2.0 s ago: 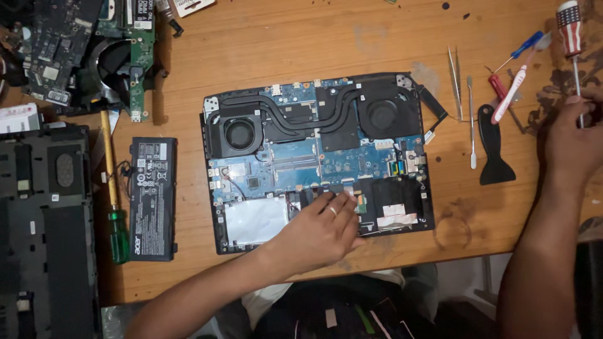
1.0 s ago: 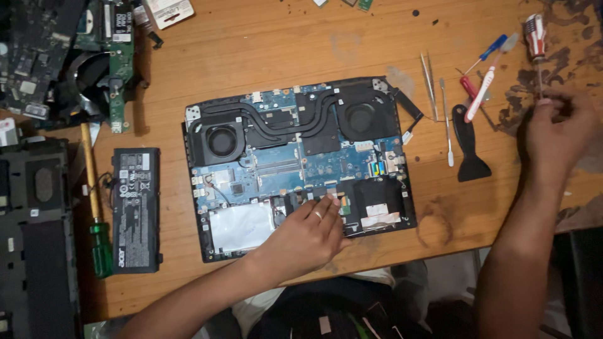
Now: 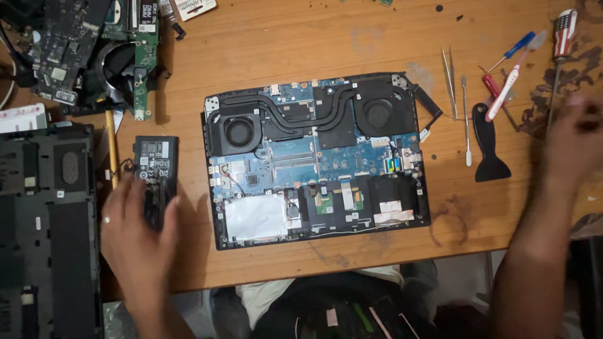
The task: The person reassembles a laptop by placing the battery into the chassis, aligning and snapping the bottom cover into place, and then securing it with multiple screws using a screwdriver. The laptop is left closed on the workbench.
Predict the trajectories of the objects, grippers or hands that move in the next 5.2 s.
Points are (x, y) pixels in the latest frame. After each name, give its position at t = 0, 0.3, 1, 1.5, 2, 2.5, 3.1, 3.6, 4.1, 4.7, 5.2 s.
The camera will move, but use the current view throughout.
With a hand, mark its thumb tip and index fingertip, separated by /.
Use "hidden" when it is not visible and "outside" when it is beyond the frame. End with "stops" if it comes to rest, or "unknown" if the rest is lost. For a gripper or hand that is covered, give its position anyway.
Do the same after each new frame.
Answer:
black flat laptop cable: (428, 103) (428, 103) (399, 118) (403, 127) (402, 140) hidden hidden hidden hidden hidden hidden
left hand: (176, 196)/(137, 177) (175, 214)/(149, 197) (345, 143)/(343, 128) (371, 142)/(371, 139) (370, 140)/(368, 136) (367, 145)/(369, 141) (358, 151)/(371, 140) (362, 149)/(367, 139) (358, 150)/(363, 144) (360, 148)/(364, 143) (362, 148)/(370, 140)
right hand: (572, 107)/(564, 109) (441, 115)/(455, 96) (401, 127)/(393, 113) (393, 138)/(394, 121) (390, 141)/(390, 133) (396, 140)/(390, 138) (394, 141)/(391, 138) (395, 145)/(393, 138) (392, 152)/(388, 142) (391, 147)/(388, 140) (393, 141)/(386, 137)

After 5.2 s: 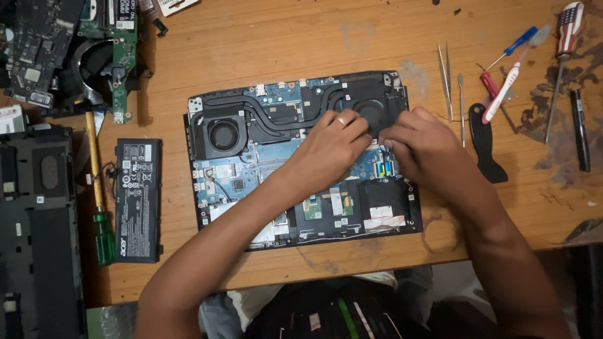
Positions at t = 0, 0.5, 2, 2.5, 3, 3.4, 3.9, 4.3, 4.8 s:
black Acer laptop battery: (138, 201) (138, 201) (138, 201) (138, 201) (138, 201) (130, 196) (161, 213) (335, 212) (338, 210)
left hand: (357, 150)/(365, 142) (349, 144)/(361, 129) (349, 127)/(347, 95) (348, 124)/(339, 80) (196, 167)/(154, 139) (154, 219)/(110, 212) (173, 245)/(124, 229) (318, 245)/(308, 209) (323, 240)/(318, 202)
right hand: (389, 144)/(382, 139) (417, 116)/(412, 108) (381, 137)/(380, 100) (378, 141)/(375, 109) (396, 118)/(397, 115) (411, 107)/(412, 109) (431, 95)/(433, 98) (435, 91)/(437, 94) (428, 92)/(428, 99)

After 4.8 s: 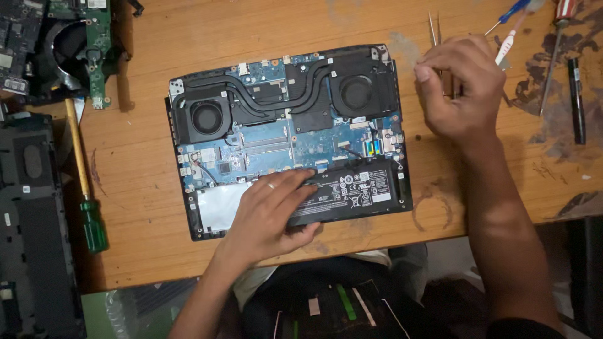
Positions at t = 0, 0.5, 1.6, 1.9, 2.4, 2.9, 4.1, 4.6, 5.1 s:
left hand: (316, 225)/(311, 187) (316, 226)/(311, 191) (316, 218)/(312, 181) (315, 217)/(310, 177) (316, 215)/(311, 175) (319, 215)/(314, 177) (244, 217)/(240, 210) (274, 223)/(260, 211) (273, 224)/(261, 213)
right hand: (426, 66)/(426, 73) (426, 67)/(424, 75) (381, 129)/(385, 114) (384, 150)/(389, 131) (395, 198)/(401, 164) (395, 191)/(405, 151) (373, 194)/(417, 140) (357, 193)/(403, 139) (358, 195)/(413, 143)

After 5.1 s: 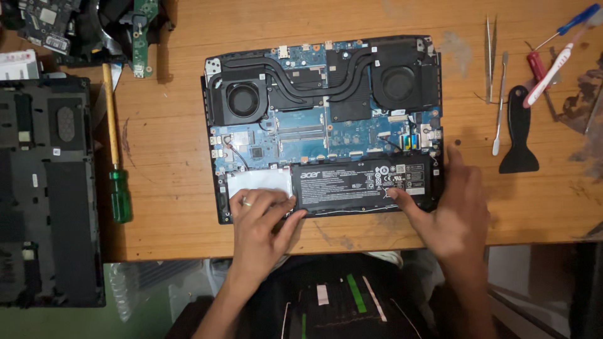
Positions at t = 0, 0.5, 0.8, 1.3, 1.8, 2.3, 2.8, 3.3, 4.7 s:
stars-and-stripes handled screwdriver: (596, 104) (596, 104) (596, 104) (596, 104) (596, 104) (596, 104) (596, 104) (596, 104) (541, 240)
left hand: (303, 215)/(293, 202) (301, 212)/(291, 201) (255, 193)/(247, 185) (228, 188)/(220, 180) (237, 194)/(227, 184) (262, 203)/(255, 193) (331, 232)/(333, 226) (335, 231)/(340, 232) (326, 235)/(329, 230)
right hand: (391, 195)/(455, 147) (400, 195)/(452, 154) (485, 179)/(502, 168) (500, 168)/(507, 167) (499, 136)/(502, 137) (488, 134)/(492, 132) (397, 215)/(404, 210) (398, 222)/(409, 204) (437, 239)/(430, 223)

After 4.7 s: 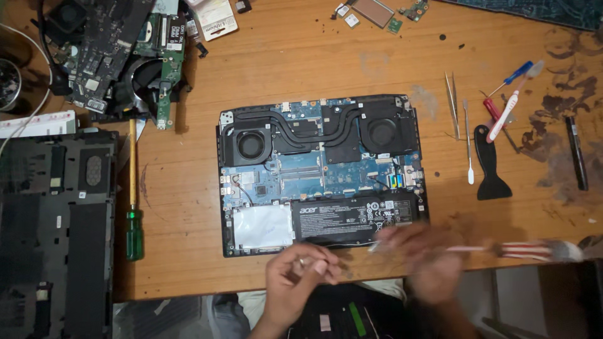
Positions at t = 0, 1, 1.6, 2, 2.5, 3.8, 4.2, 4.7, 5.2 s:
stars-and-stripes handled screwdriver: (495, 250) (433, 269) (435, 264) (432, 228) (376, 234) (327, 248) (314, 256) (313, 285) (315, 287)
left hand: (320, 264)/(323, 260) (320, 284)/(321, 278) (323, 277)/(324, 273) (294, 256)/(296, 239) (262, 251)/(270, 236) (318, 251)/(310, 239) (306, 248)/(315, 240) (306, 261)/(313, 258) (308, 265)/(316, 262)
right hand: (417, 260)/(410, 246) (360, 280)/(354, 277) (357, 274)/(352, 270) (351, 242)/(347, 244) (323, 246)/(324, 242) (312, 258)/(327, 243) (315, 256)/(312, 242) (312, 266)/(315, 256) (311, 267)/(324, 258)

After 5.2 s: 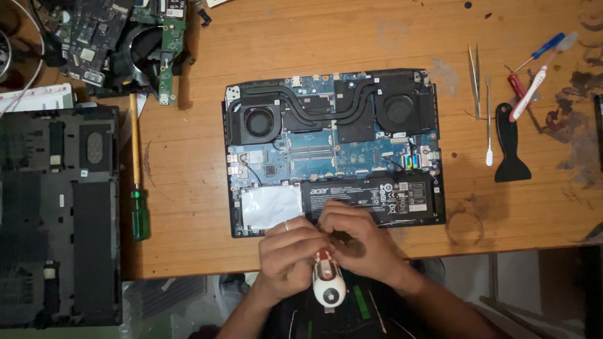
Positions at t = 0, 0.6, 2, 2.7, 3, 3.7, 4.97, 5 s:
stars-and-stripes handled screwdriver: (326, 268) (528, 112) (592, 160) (592, 160) (552, 195) (503, 120) (509, 119) (510, 121)
black laptop bottom cover: (57, 217) (57, 217) (57, 217) (57, 217) (57, 217) (26, 220) (66, 269) (81, 266)
left hand: (317, 245)/(325, 242) (352, 207)/(352, 195) (374, 211)/(370, 184) (364, 211)/(361, 192) (351, 223)/(349, 211) (98, 308)/(83, 293) (147, 264)/(140, 232) (155, 257)/(151, 224)
right hand: (319, 247)/(333, 238) (523, 163)/(526, 169) (402, 179)/(387, 165) (474, 148)/(487, 141) (556, 175)/(547, 182) (498, 152)/(497, 143) (502, 150)/(504, 144) (500, 151)/(503, 145)

